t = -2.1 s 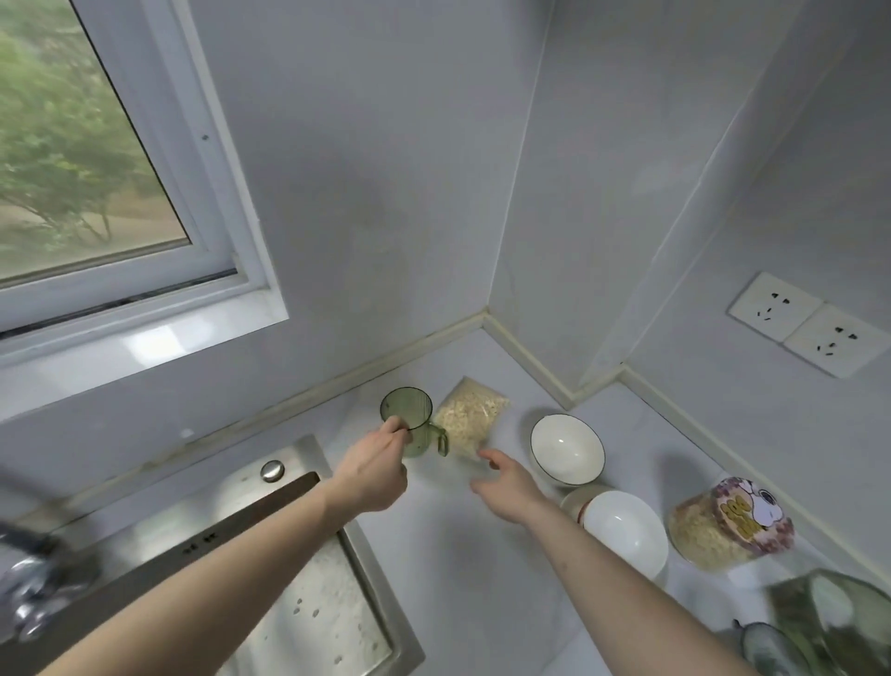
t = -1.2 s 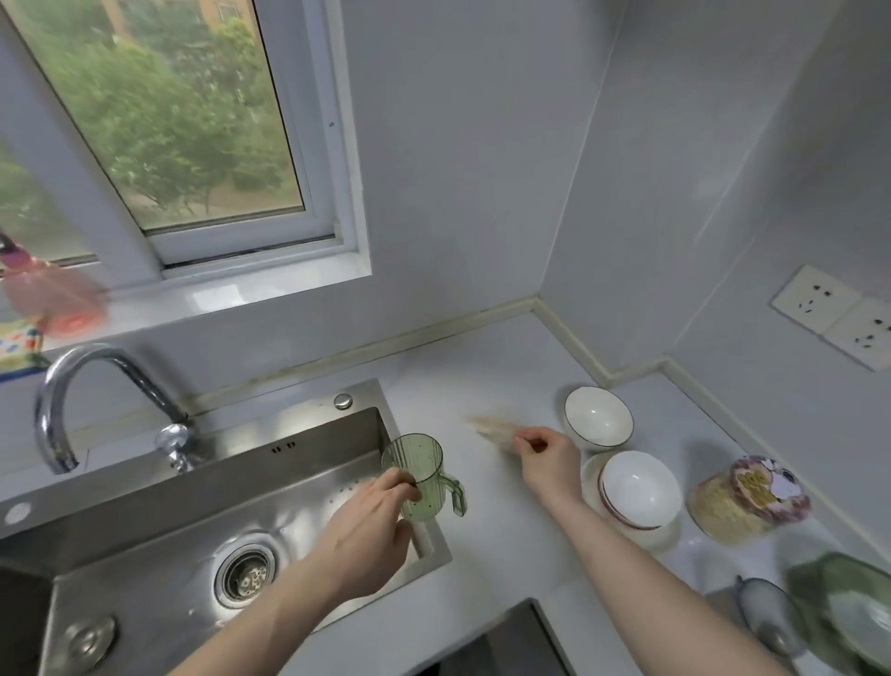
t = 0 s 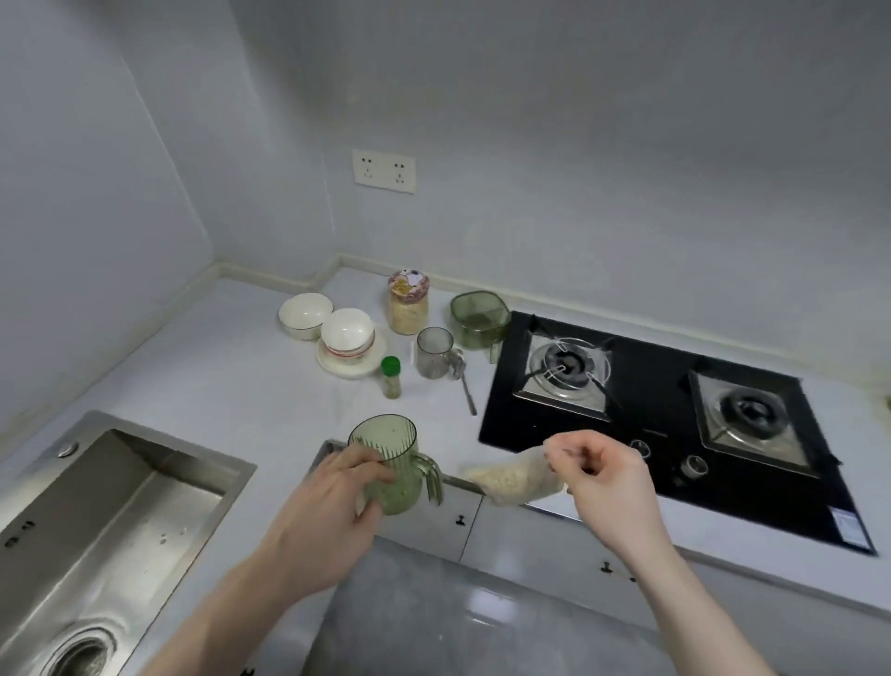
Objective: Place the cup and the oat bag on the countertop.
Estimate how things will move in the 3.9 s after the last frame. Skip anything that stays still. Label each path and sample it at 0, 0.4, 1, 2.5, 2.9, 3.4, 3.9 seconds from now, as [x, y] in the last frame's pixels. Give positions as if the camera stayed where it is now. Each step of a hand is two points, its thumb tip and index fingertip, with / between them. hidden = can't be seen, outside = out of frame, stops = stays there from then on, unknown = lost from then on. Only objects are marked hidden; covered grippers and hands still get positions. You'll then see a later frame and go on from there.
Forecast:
green ribbed cup: [388, 461] [720, 510] outside outside outside outside outside
clear bag of oats: [518, 478] [861, 601] outside outside outside outside outside
left hand: [378, 496]/[399, 478] [637, 526]/[653, 506] outside outside outside outside outside
right hand: [550, 450]/[545, 447] [872, 576]/[871, 573] outside outside outside outside outside

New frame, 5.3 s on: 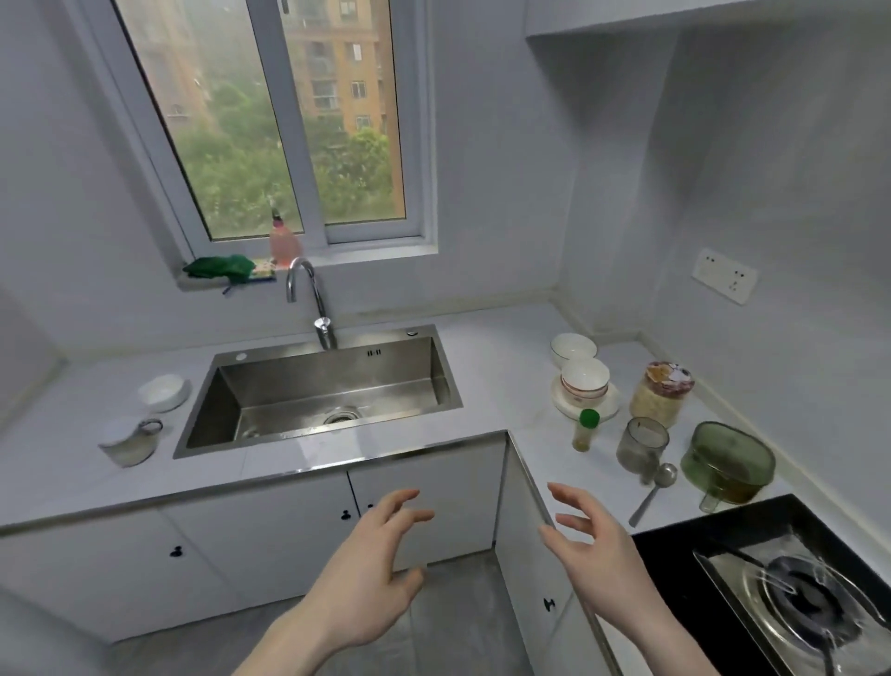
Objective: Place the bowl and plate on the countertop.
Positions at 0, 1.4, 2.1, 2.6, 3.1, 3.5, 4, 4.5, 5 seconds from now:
white bowl with dark rim: [574, 348] [574, 348] [574, 348] [574, 348] [574, 348] [574, 348] [567, 350] [553, 351] [473, 363]
cream plate with red-and-white bowl: [585, 385] [585, 385] [585, 385] [555, 391] [524, 394] [523, 400] [523, 413] [527, 409] [518, 421]
left hand: [425, 561]/[437, 509] [525, 366]/[529, 357] [549, 379]/[544, 387] [524, 385]/[525, 393] [493, 390]/[487, 397] [543, 340]/[538, 348] [547, 349]/[553, 355] [533, 347]/[538, 355] [452, 360]/[456, 368]
right hand: [543, 525]/[547, 485] [581, 387]/[596, 375] [580, 377]/[593, 368] [545, 403]/[547, 397] [528, 403]/[533, 412] [536, 414]/[539, 417] [534, 425]/[542, 429] [536, 424]/[538, 423] [539, 433]/[537, 429]

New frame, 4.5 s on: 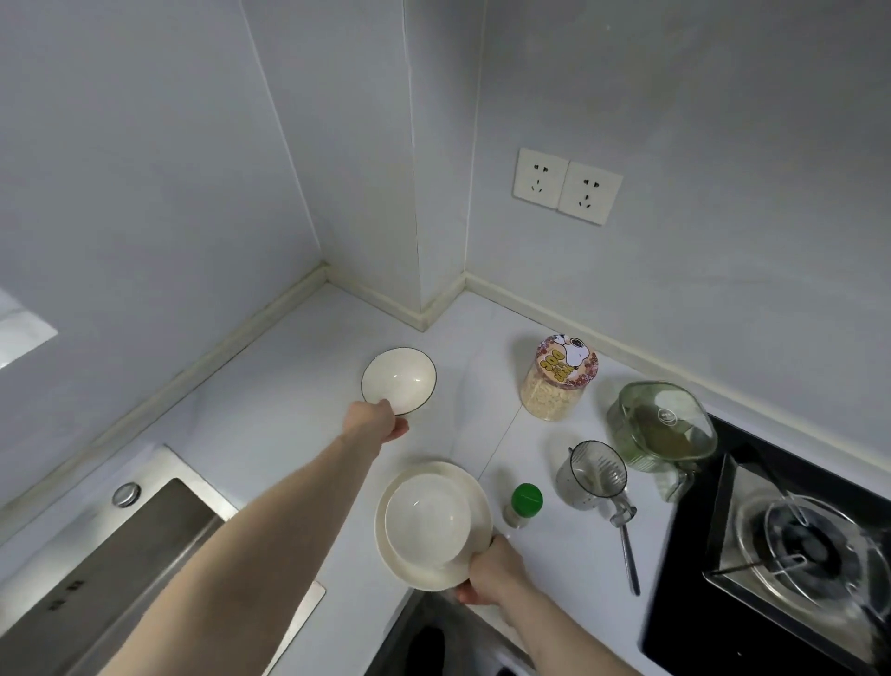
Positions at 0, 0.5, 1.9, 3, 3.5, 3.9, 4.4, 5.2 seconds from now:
white bowl with dark rim: [398, 382] [313, 556] outside outside outside outside outside outside
cream plate with red-and-white bowl: [432, 523] [445, 578] outside outside outside outside outside outside
left hand: [377, 410]/[391, 417] [274, 620]/[295, 624] outside outside outside outside outside outside
right hand: [473, 562]/[466, 543] [498, 596]/[489, 586] outside unknown

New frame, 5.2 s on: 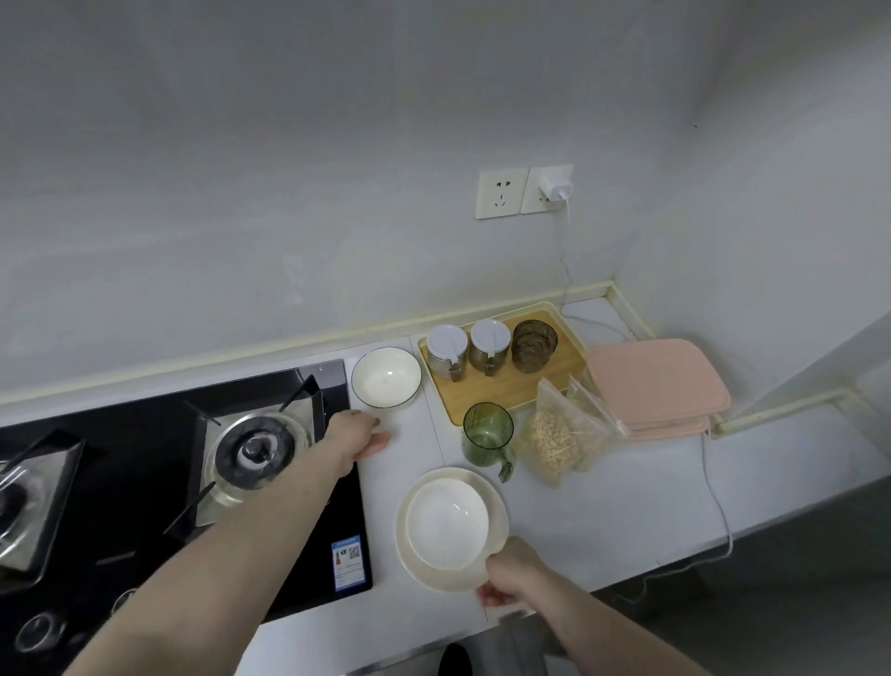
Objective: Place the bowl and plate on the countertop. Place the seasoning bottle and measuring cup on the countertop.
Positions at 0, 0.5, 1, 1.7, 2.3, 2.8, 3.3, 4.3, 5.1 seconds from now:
cream plate with red-and-white bowl: [450, 527] [405, 473] [402, 456] [420, 426] stops
left hand: [371, 423]/[369, 415] [309, 484]/[316, 467] [320, 481]/[327, 465] [297, 567]/[298, 534] outside outside outside outside outside
right hand: [497, 571]/[482, 575] [445, 521]/[432, 517] [437, 501]/[426, 497] [405, 527]/[410, 518] outside outside outside outside outside

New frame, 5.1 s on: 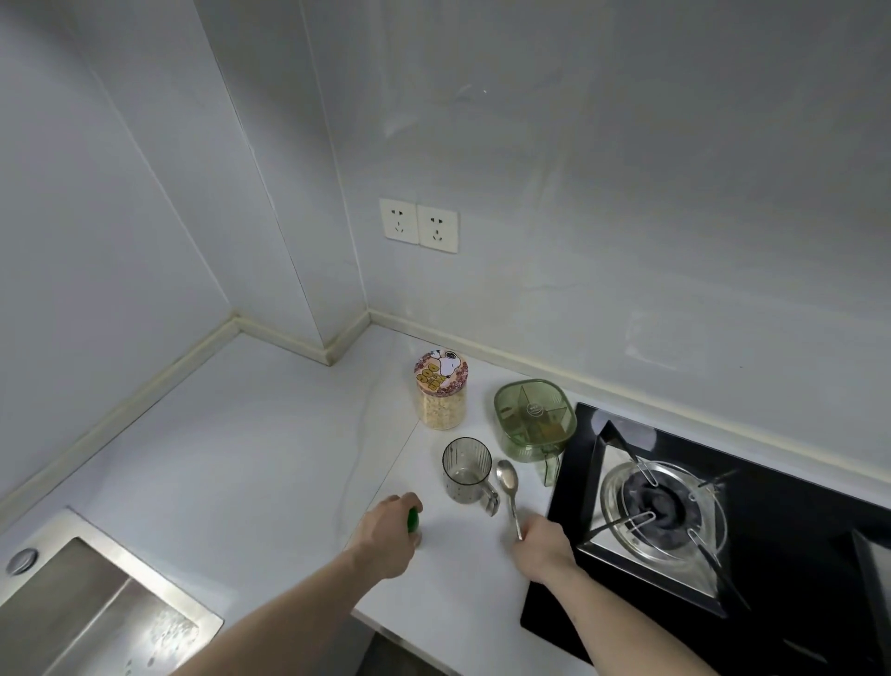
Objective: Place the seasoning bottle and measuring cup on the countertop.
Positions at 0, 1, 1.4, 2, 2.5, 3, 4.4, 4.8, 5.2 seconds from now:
green-capped seasoning bottle: [412, 523] [411, 523] [412, 525] [421, 562] outside outside outside outside outside
gray ribbed measuring cup: [466, 470] [466, 470] [471, 476] [522, 531] outside outside outside outside outside
metal spoon: [512, 499] [459, 452] [459, 456] [526, 501] outside outside outside outside outside
left hand: [405, 530]/[417, 507] [404, 528]/[414, 504] [406, 529]/[417, 505] [436, 573]/[432, 544] outside outside outside outside outside
right hand: [517, 538]/[513, 543] [469, 453]/[472, 448] [481, 480]/[484, 506] [555, 541]/[559, 569] outside unknown

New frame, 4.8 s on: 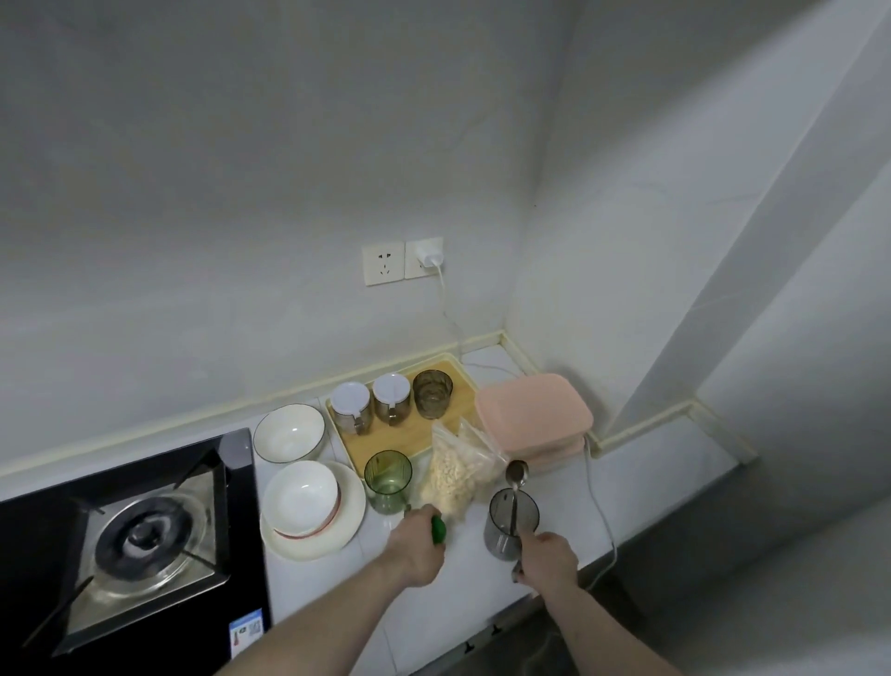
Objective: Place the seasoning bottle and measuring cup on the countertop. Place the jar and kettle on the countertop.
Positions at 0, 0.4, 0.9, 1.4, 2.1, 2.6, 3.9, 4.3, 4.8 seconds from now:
green-capped seasoning bottle: [436, 530] [440, 527] [428, 557] hidden hidden hidden hidden hidden hidden
left hand: [439, 544]/[438, 524] [442, 540]/[431, 499] [294, 647]/[301, 592] unknown
right hand: [523, 535]/[522, 560] [524, 549]/[535, 554] [353, 594]/[356, 576] outside unknown

